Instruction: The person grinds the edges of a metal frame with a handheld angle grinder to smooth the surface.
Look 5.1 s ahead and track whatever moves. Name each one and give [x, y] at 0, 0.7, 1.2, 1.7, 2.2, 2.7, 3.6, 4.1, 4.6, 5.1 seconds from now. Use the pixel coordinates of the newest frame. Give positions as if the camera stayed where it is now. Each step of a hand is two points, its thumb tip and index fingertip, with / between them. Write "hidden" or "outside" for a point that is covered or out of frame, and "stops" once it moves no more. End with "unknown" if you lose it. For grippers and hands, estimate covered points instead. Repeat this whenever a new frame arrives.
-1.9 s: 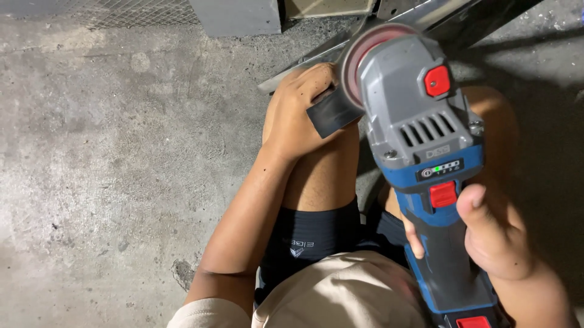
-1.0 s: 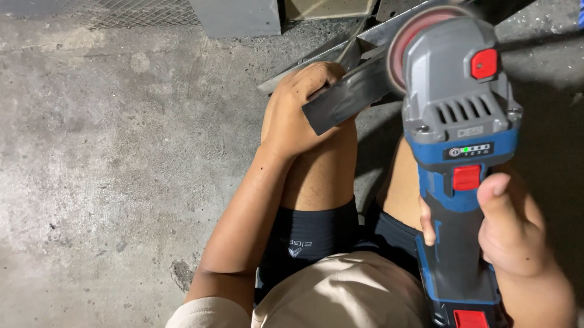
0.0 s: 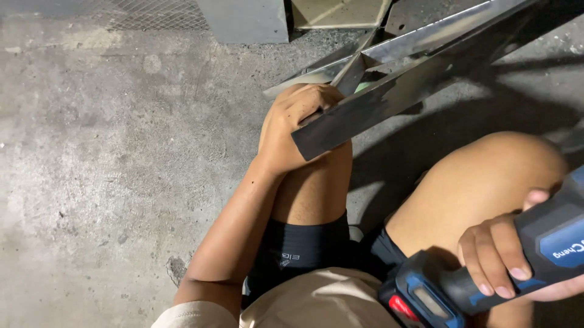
blue and gray angle grinder: [546, 244] [574, 219] [574, 218] [568, 219] [570, 217] [558, 211] [454, 207] [424, 203] [447, 198] [450, 190]
welded metal frame: [415, 77] [444, 65] [444, 65] [444, 65] [444, 65] [452, 56] [467, 45] [459, 62] [467, 58] [473, 54]
left hand: [344, 130]/[331, 119] [258, 161]/[262, 136] [255, 227]/[253, 223] [257, 207]/[273, 207] [365, 152]/[318, 90] [378, 145]/[360, 103] [373, 134]/[371, 96] [377, 138]/[372, 95] stops
right hand: outside/[539, 193] outside/[543, 182] outside/[551, 176] outside/[552, 179] outside/[541, 176] [516, 277]/[479, 222] [430, 268]/[461, 219] [412, 271]/[447, 192] [425, 266]/[449, 209] [429, 256]/[448, 197]

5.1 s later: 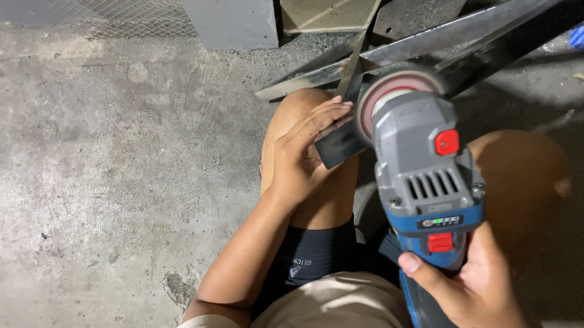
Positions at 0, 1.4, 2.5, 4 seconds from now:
blue and gray angle grinder: [430, 199] [402, 203] [448, 195] [397, 207]
welded metal frame: [444, 66] [434, 74] [429, 49] [438, 74]
left hand: [356, 151]/[348, 112] [350, 153]/[337, 107] stops
right hand: [411, 267]/[428, 206] [396, 271]/[406, 206] [419, 258]/[440, 198] [391, 274]/[416, 200]

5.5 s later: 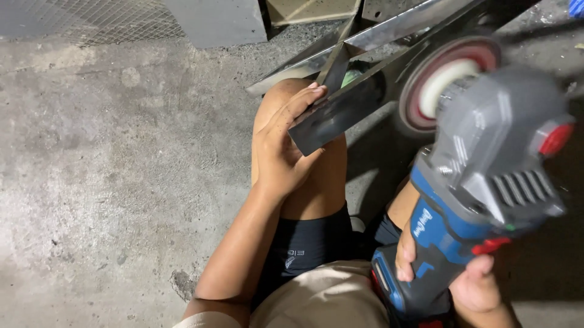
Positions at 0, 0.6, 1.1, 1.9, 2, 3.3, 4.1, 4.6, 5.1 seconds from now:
blue and gray angle grinder: [465, 200] [412, 195] [398, 196] [399, 197] [402, 194] [406, 189] [502, 209] [440, 202] [411, 197]
welded metal frame: [397, 62] [421, 48] [418, 53] [414, 53] [413, 53] [425, 43] [398, 65] [411, 45] [414, 56]
right hand: [486, 261]/[422, 212] [434, 249]/[408, 216] [424, 250]/[397, 210] [429, 249]/[395, 233] [434, 247]/[395, 211] [437, 245]/[414, 201] [565, 270]/[463, 183] [453, 257]/[441, 211] [430, 249]/[407, 233]

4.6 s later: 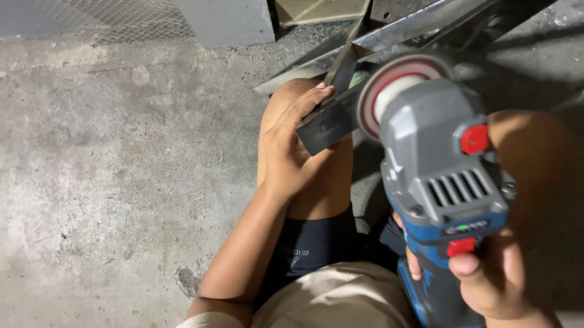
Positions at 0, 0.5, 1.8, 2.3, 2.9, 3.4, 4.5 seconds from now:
blue and gray angle grinder: [445, 204] [417, 198] [437, 184] [428, 188] [414, 197] [423, 199] [416, 198]
welded metal frame: [420, 46] [423, 58] [430, 36] [433, 45] [429, 53] stops
right hand: [458, 260]/[446, 213] [436, 251]/[413, 234] [446, 234]/[432, 201] [443, 238]/[423, 209] [433, 249]/[416, 216] [450, 252]/[433, 233] [440, 244]/[416, 217]

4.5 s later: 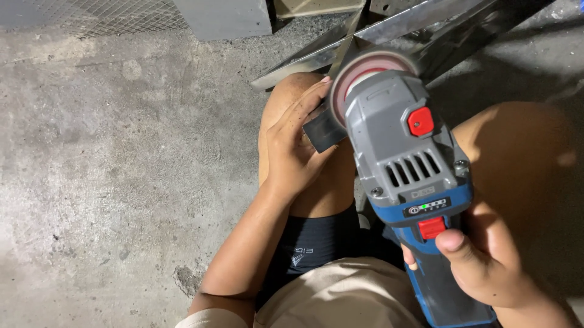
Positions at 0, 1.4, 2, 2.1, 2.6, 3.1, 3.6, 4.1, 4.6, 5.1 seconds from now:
blue and gray angle grinder: [417, 191] [421, 186] [451, 172] [439, 178] [444, 176] [418, 186] [427, 180] [444, 170] [522, 197] [547, 212]
welded metal frame: [429, 47] [435, 37] [366, 63] [356, 59] [359, 59] [432, 37] [434, 28] [357, 56] [404, 60] [418, 57]
left hand: [345, 137]/[328, 87] [346, 135]/[330, 87] [347, 134]/[329, 86] [348, 135]/[329, 86] [346, 137]/[331, 87] [344, 137]/[330, 87] [346, 136]/[333, 88] [347, 135]/[332, 86] [344, 143]/[331, 91] [358, 137]/[337, 98]
right hand: [442, 237]/[417, 211] [445, 235]/[425, 206] [465, 218]/[443, 176] [452, 225]/[438, 191] [458, 221]/[437, 183] [441, 232]/[421, 199] [447, 232]/[432, 196] [457, 218]/[438, 181] [568, 237]/[487, 179] [575, 263]/[518, 177]

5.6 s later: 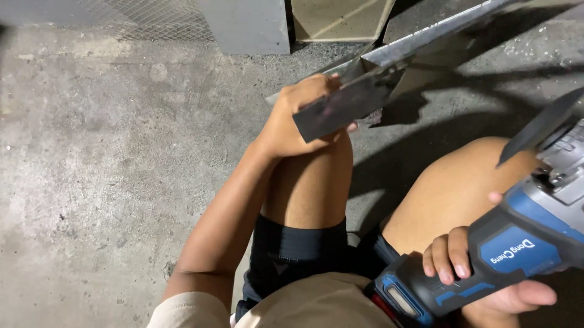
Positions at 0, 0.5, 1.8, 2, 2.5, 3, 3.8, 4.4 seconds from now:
blue and gray angle grinder: [527, 232] [512, 217] [446, 217] [436, 216] [423, 216] [433, 209] [418, 216] [474, 229]
welded metal frame: [401, 66] [405, 57] [415, 67] [414, 69] [413, 75] [415, 72] [411, 75] [401, 85]
left hand: [351, 128]/[338, 110] [349, 125]/[324, 104] [354, 125]/[347, 116] [353, 127]/[346, 117] [353, 127]/[347, 114] [355, 131]/[345, 119] [354, 130]/[345, 116] [360, 135]/[342, 120]
right hand: [549, 297]/[495, 191] [459, 274]/[494, 201] [410, 272]/[448, 209] [405, 270]/[440, 209] [395, 269]/[429, 207] [399, 263]/[440, 202] [389, 270]/[431, 208] [435, 288]/[452, 225]

